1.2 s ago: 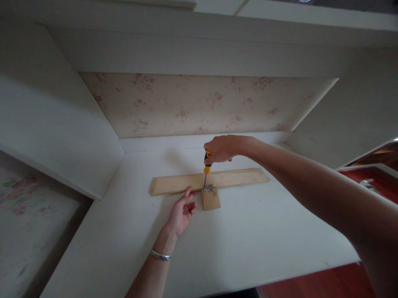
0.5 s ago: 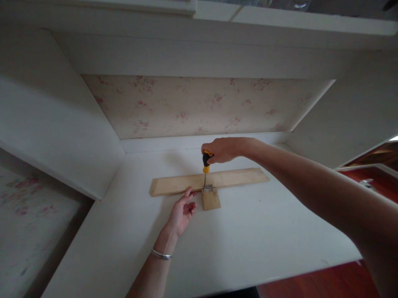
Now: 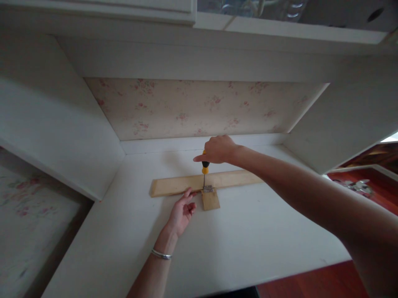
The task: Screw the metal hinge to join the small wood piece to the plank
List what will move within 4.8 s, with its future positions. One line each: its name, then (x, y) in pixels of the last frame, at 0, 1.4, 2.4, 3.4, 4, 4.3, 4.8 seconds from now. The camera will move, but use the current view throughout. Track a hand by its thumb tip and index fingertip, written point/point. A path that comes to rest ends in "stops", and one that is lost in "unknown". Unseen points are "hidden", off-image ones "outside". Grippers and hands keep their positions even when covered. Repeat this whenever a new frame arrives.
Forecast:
yellow and black screwdriver: (205, 169) (204, 171) (235, 155) hidden (291, 180) stops
left hand: (192, 197)/(191, 189) (191, 199)/(190, 190) (200, 204)/(200, 198) (205, 204)/(205, 201) (203, 203)/(203, 201) (201, 203)/(202, 207) (201, 202)/(201, 209)
right hand: (196, 160)/(210, 154) (197, 162)/(209, 157) (242, 149)/(244, 145) unknown

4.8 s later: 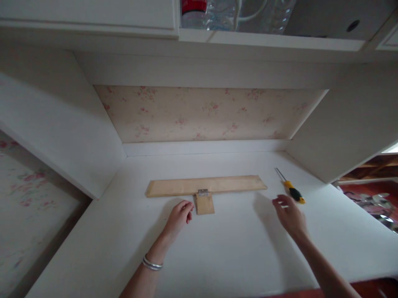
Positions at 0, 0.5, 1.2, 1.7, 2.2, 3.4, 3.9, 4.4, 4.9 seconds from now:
long wooden plank: (206, 185) (207, 185) (207, 184) (207, 184) (207, 184) (211, 173) stops
small wood piece with metal hinge: (205, 204) (205, 204) (203, 192) (204, 196) (205, 203) (207, 195) (208, 198) (205, 192) (208, 196)
left hand: (193, 203)/(193, 210) (181, 189)/(181, 180) (183, 194)/(182, 181) (184, 194)/(182, 181) (184, 196)/(184, 179) (182, 185)/(180, 166) stops
right hand: (274, 201)/(276, 198) (217, 212)/(216, 206) (214, 187)/(210, 190) (213, 196)/(210, 195) (212, 206)/(214, 204) (216, 203)/(217, 196) (219, 204)/(221, 196) (215, 202)/(213, 198) (219, 200)/(217, 213)

